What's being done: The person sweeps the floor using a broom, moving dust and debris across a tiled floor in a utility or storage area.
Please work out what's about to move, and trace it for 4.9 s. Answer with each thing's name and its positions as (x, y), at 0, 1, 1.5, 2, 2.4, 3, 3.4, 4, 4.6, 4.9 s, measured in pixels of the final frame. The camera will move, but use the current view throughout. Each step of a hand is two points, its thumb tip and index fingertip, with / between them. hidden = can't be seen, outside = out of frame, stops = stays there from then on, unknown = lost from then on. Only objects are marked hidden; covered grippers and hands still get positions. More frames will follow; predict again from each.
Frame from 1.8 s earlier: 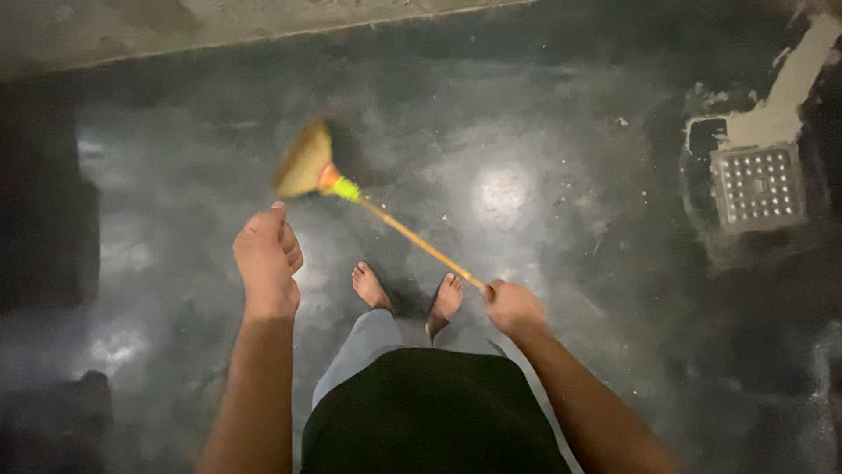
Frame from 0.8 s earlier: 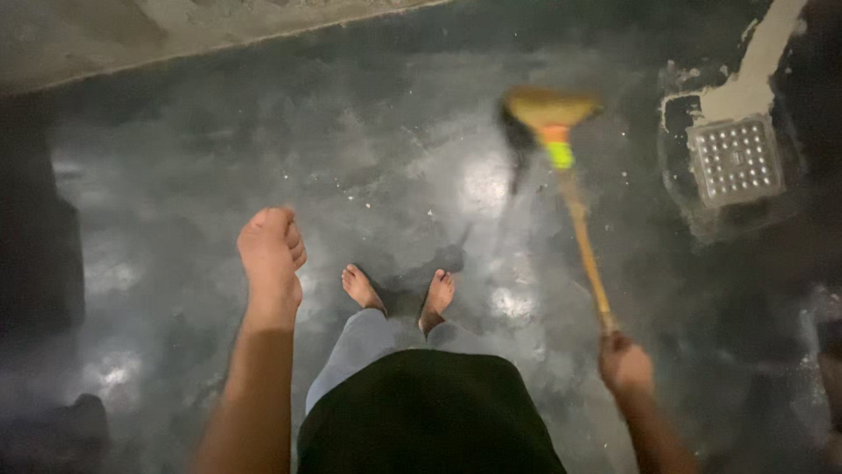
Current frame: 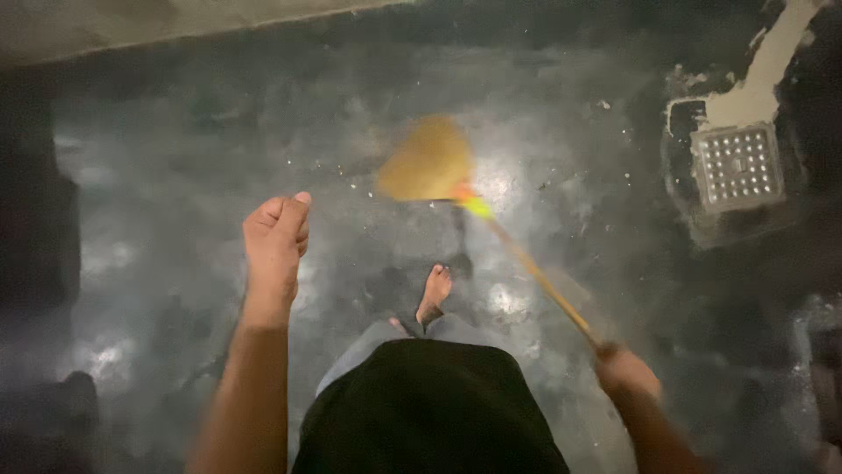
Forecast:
straw broom with wooden handle and green collar: (479, 208) (307, 271) (537, 270) (433, 232) (400, 306) (589, 289) (372, 324) (596, 329) (404, 339) (422, 394)
left hand: (305, 197)/(285, 232) (257, 321)/(247, 353) (274, 335)/(258, 369) (290, 345)/(277, 382) (300, 389)/(294, 425) (335, 459)/outside (317, 468)/outside (361, 442)/outside outside outside
right hand: (603, 347)/(610, 365) (451, 348)/(462, 348) (588, 427)/(602, 432) (525, 415)/(531, 416) (523, 412)/(532, 416) (622, 468)/(622, 473) (513, 434)/(523, 433) outside (534, 456)/(540, 452) outside

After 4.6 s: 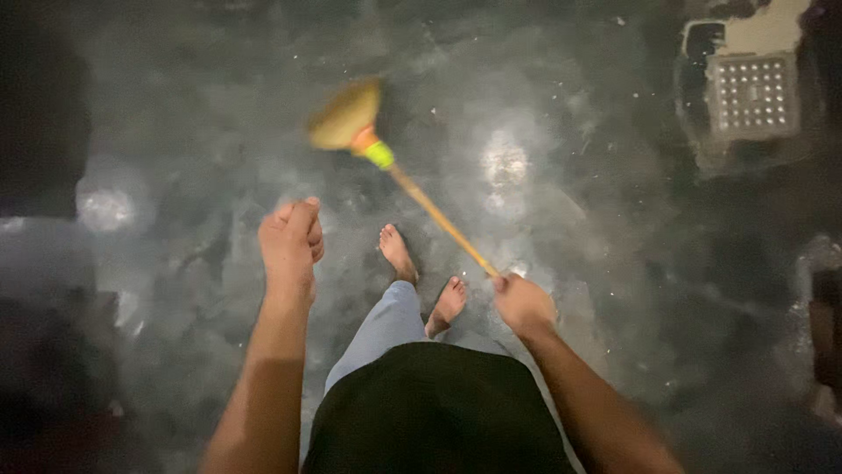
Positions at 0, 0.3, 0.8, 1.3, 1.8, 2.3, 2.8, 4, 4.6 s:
straw broom with wooden handle and green collar: (380, 155) (396, 225) (614, 221) (408, 178) (507, 252) (537, 244) (319, 320) (311, 370) (567, 394)
left hand: (314, 201)/(302, 230) (312, 221)/(304, 250) (372, 221)/(359, 252) (323, 245)/(309, 277) (307, 268)/(292, 296) (268, 329)/(248, 361) (243, 373)/(234, 400) outside outside
right hand: (500, 280)/(508, 287) (528, 312)/(535, 318) (647, 403)/(650, 413) (521, 329)/(525, 335) (591, 428)/(597, 443) (554, 439)/(559, 441) (445, 420)/(454, 413) outside/(463, 470) outside

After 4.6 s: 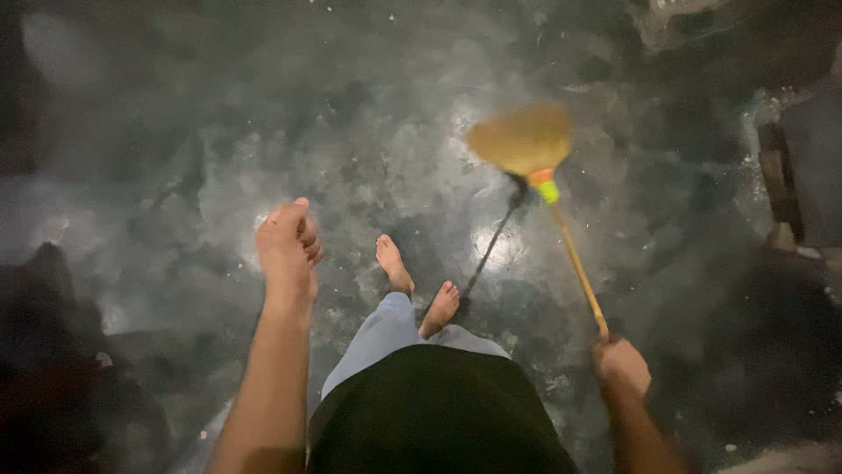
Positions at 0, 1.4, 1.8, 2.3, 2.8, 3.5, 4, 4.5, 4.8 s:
straw broom with wooden handle and green collar: (549, 192) (553, 190) (328, 248) (459, 262) (481, 183) (450, 156) (552, 59) (351, 72) (477, 65)
left hand: (301, 202)/(290, 233) (231, 289)/(227, 321) (219, 310)/(216, 339) (220, 320)/(213, 346) (206, 285)/(199, 314) (256, 133)/(245, 159) (288, 69)/(281, 94) (256, 9)/(247, 29) outside
right hand: (599, 342)/(610, 352) (603, 352)/(610, 360) (482, 359)/(486, 353) (561, 411)/(574, 411) (525, 365)/(529, 377) (565, 269)/(573, 274) (591, 240)/(591, 255) (488, 158)/(494, 165) (564, 184)/(571, 209)

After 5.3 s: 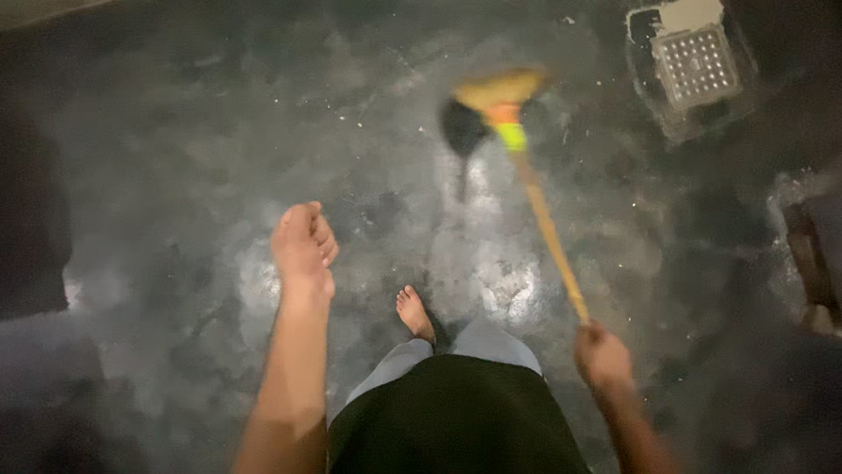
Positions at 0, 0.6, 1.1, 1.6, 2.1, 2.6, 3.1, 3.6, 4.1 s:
straw broom with wooden handle and green collar: (513, 137) (443, 172) (511, 76) (353, 68) (563, 7) outside outside outside outside
left hand: (313, 207)/(305, 228) (259, 195)/(256, 203) (271, 145)/(271, 159) (273, 28)/(278, 41) outside outside outside outside outside
right hand: (586, 324)/(587, 335) (548, 290)/(557, 290) (555, 243)/(561, 245) (493, 129)/(496, 136) (597, 131)/(604, 146) (489, 40)/(491, 54) (499, 34)/(514, 60) outside/(519, 29) outside

